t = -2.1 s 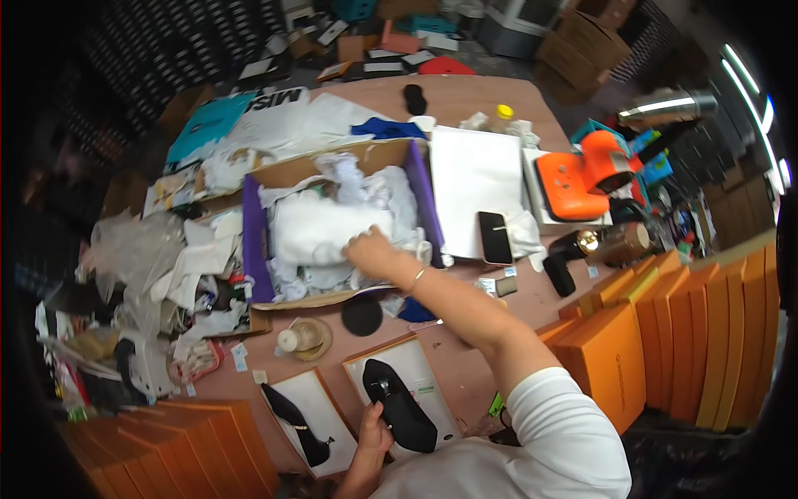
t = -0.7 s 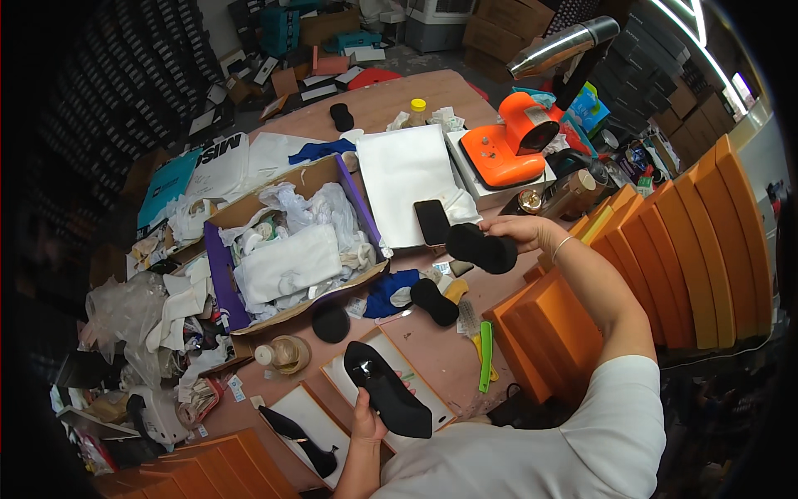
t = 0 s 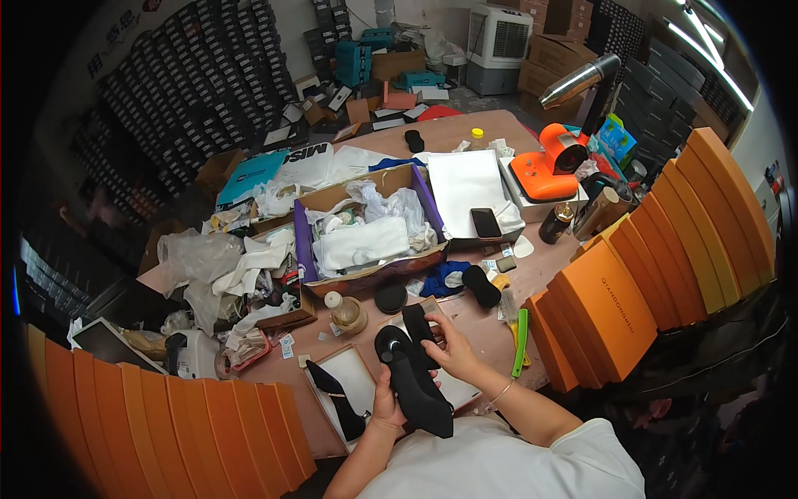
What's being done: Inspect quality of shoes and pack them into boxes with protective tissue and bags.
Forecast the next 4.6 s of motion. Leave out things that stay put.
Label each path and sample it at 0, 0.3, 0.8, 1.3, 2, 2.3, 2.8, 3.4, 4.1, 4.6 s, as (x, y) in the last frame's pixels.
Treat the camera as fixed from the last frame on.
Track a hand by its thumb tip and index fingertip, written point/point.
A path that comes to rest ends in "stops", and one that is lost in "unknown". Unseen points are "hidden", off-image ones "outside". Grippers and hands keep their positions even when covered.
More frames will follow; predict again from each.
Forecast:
black pointed heel with gold strap: (414, 382) (417, 383) (409, 370) (392, 370) (410, 376) (407, 380) (393, 381) (368, 374) (366, 381) (374, 387)
black oval sponge: (418, 328) (445, 325) (447, 353) (430, 348) (431, 358) (445, 348) (426, 357) (384, 297) (402, 422) (395, 367)
left hand: (378, 364)/(416, 353) (387, 370)/(413, 354) (396, 358)/(420, 356) (382, 357)/(398, 353) (394, 365)/(416, 360) (384, 364)/(415, 356) (366, 367)/(391, 361) (333, 368)/(371, 350) (338, 369)/(371, 363) (345, 377)/(380, 371)
right hand: (423, 344)/(427, 318) (450, 327)/(441, 310) (445, 333)/(438, 337) (452, 361)/(440, 336) (431, 368)/(424, 341) (444, 352)/(440, 326) (425, 369)/(420, 340) (388, 302)/(383, 285) (408, 431)/(394, 424) (391, 382)/(384, 365)

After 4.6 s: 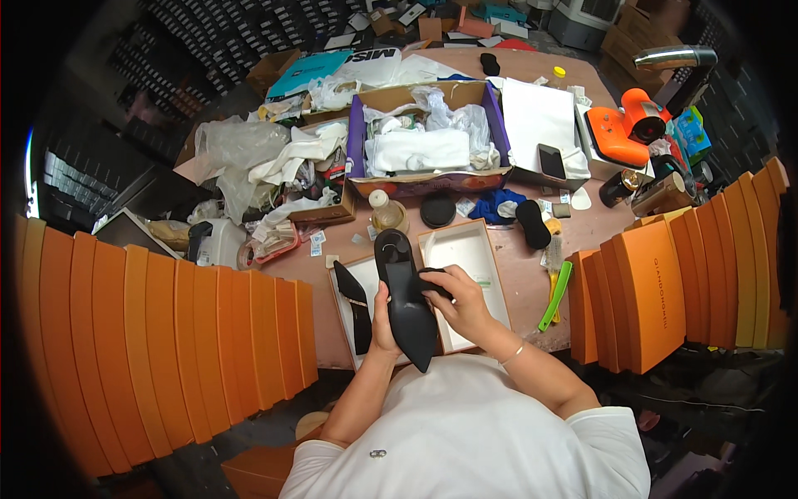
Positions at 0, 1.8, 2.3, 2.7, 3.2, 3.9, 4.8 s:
black pointed heel with gold strap: (407, 301) (388, 274) (393, 274) (390, 278) (389, 276) (407, 258) (391, 311)
black oval sponge: (435, 283) (467, 311) (429, 288) (431, 314) (436, 355) (473, 282) (436, 315)
left hand: (378, 283)/(417, 285) (360, 270)/(384, 260) (372, 279)/(391, 262) (377, 282)/(393, 263) (377, 271)/(389, 254) (406, 299)/(417, 291) (410, 304)/(447, 316)
right hand: (426, 300)/(424, 279) (470, 306)/(461, 290) (443, 293)/(430, 274) (434, 323)/(420, 304) (441, 367)/(425, 347) (483, 272)/(467, 258) (436, 330)/(426, 311)

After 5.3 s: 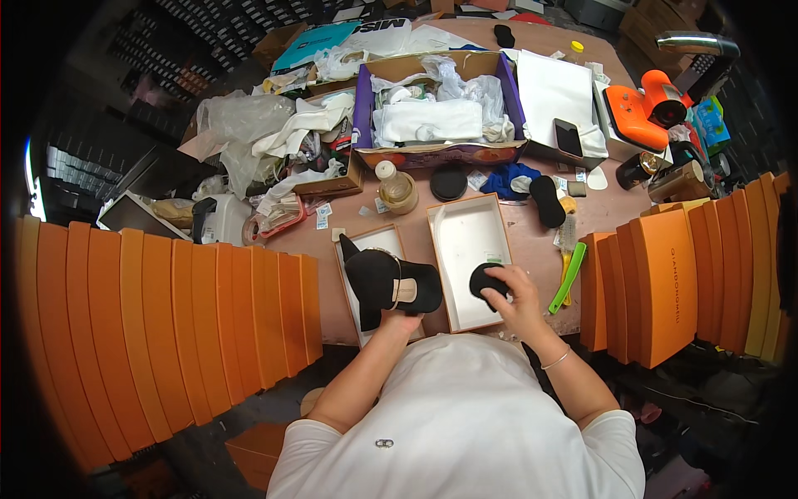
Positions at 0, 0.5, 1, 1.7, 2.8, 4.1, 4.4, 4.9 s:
black pointed heel with gold strap: (390, 286) (381, 290) (381, 266) (448, 259) (482, 267) stops
black pointed heel with gold strap: (348, 247) (348, 247) (348, 247) (348, 247) (385, 265) (385, 303) (375, 331) (391, 320)
black oval sponge: (487, 281) (457, 324) (468, 277) (479, 287) (449, 273) (453, 298) (456, 347) (428, 303)
left hand: (392, 276)/(404, 271) (375, 253)/(401, 258) (377, 259)/(384, 252) (460, 280)/(482, 292) (405, 284)/(394, 270) (389, 277)/(409, 277) (392, 284)/(419, 292) (400, 276)/(421, 282)
right hand: (483, 290)/(486, 271) (449, 314)/(440, 302) (464, 290)/(458, 273) (482, 283)/(476, 269) (448, 282)/(451, 262) (460, 306)/(464, 279) (463, 359)/(455, 344) (442, 318)/(430, 300)

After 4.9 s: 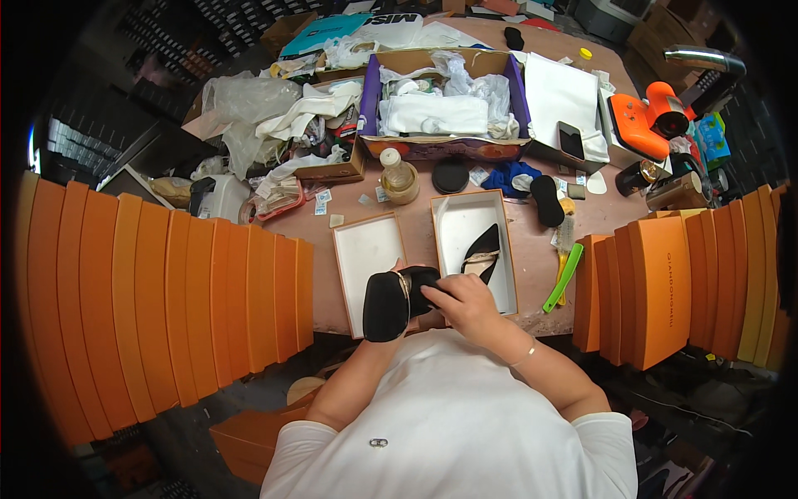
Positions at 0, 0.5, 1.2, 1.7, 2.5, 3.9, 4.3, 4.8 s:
black pointed heel with gold strap: (481, 258) (481, 258) (481, 258) (481, 258) (481, 258) (481, 258) (481, 258) (391, 277)
black pointed heel with gold strap: (395, 299) (383, 298) (387, 259) (375, 278) (371, 278) (362, 275) (367, 277) (371, 281)
black oval sponge: (428, 291) (439, 291) (426, 275) (445, 310) (467, 314) (538, 250) stops
left hand: (400, 264)/(420, 271) (384, 244)/(407, 249) (394, 253)/(412, 252) (384, 256)/(396, 247) (387, 258)/(404, 263) (356, 283)/(355, 267) (361, 289)/(350, 274) (359, 297)/(359, 293)
right hand: (439, 308)/(429, 289) (435, 306)/(428, 285) (442, 284)/(427, 270) (449, 309)/(438, 295) (476, 307)/(468, 292) (418, 300)/(420, 284) (467, 276)/(468, 259) (397, 304)/(408, 294)

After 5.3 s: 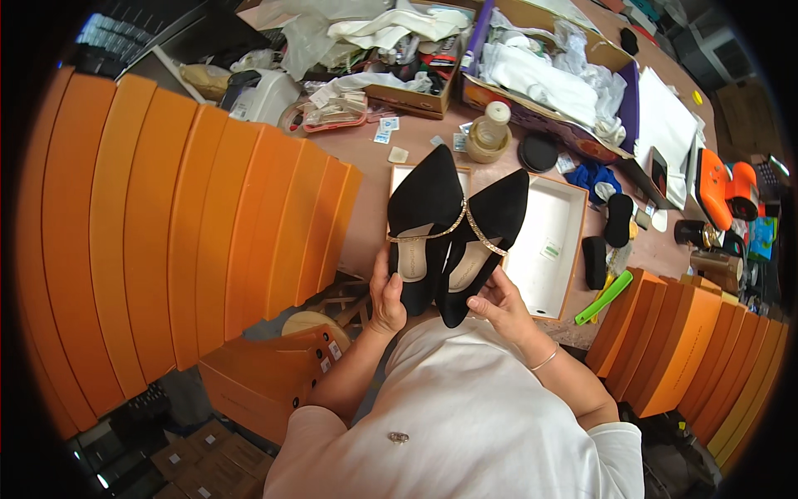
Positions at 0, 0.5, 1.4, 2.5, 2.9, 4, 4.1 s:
black pointed heel with gold strap: (483, 246) (504, 250) (507, 312) (403, 361) (459, 372) (415, 296) (443, 272)
black pointed heel with gold strap: (421, 230) (441, 225) (441, 225) (441, 225) (441, 225) hidden hidden
green brush: (603, 298) (603, 298) (597, 290) (489, 362) (481, 366) (538, 359) (541, 335)
left hand: (396, 274)/(393, 234) (417, 265)/(402, 237) (503, 300)/(515, 296) (424, 346)/(432, 349) (432, 336)/(450, 338) (458, 282)/(482, 284) (477, 279)/(498, 285)
right hand: (468, 302)/(470, 258) (490, 298)/(495, 262) (602, 293)/(608, 286) (498, 377)/(498, 350) (481, 374)/(467, 354) (509, 392)/(536, 339) (507, 369)/(542, 318)

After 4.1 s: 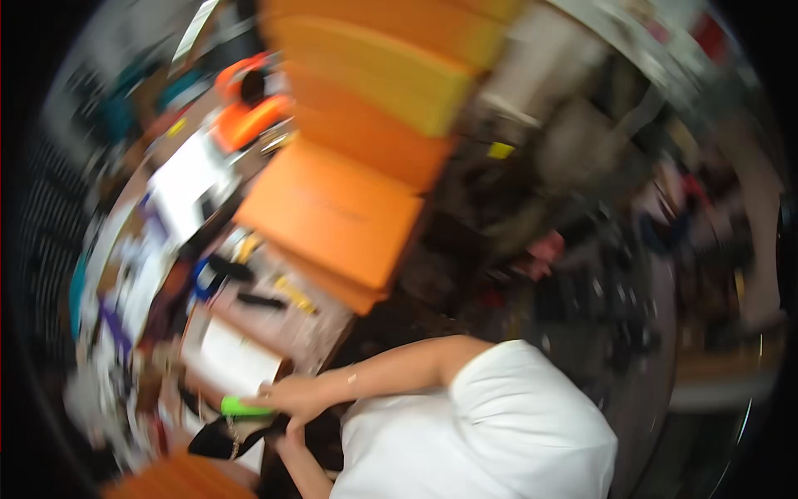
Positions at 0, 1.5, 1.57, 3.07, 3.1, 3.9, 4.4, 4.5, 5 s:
black pointed heel with gold strap: (237, 434) (235, 369) stops
black pointed heel with gold strap: hidden (247, 463) (241, 455) (222, 439) stops
green brush: (247, 405) (216, 404) (225, 372) (309, 287) stops
folded white cloth: (145, 293) (145, 293) (145, 293) (145, 293) (145, 293) (132, 308) (136, 300) (145, 308) (141, 300)
crumpled white tissue wad: hidden hidden hidden hidden hidden hidden (161, 242) (169, 249) (137, 262)
left hand: (250, 411)/(264, 394) (241, 435)/(253, 422) (239, 437)/(250, 424) (247, 462)/(255, 463) (233, 457)/(240, 458) (121, 314)/(111, 295) (140, 321)/(139, 309) (153, 328)/(153, 321) (132, 303)/(125, 292)
right hand: (295, 431)/(245, 395) (236, 424)/(207, 401) (237, 406)/(215, 377) (208, 291)/(198, 274) (194, 289)/(183, 274) (130, 294)/(120, 290) (164, 247)/(162, 242) (175, 257)/(175, 252) (137, 261)/(138, 269)

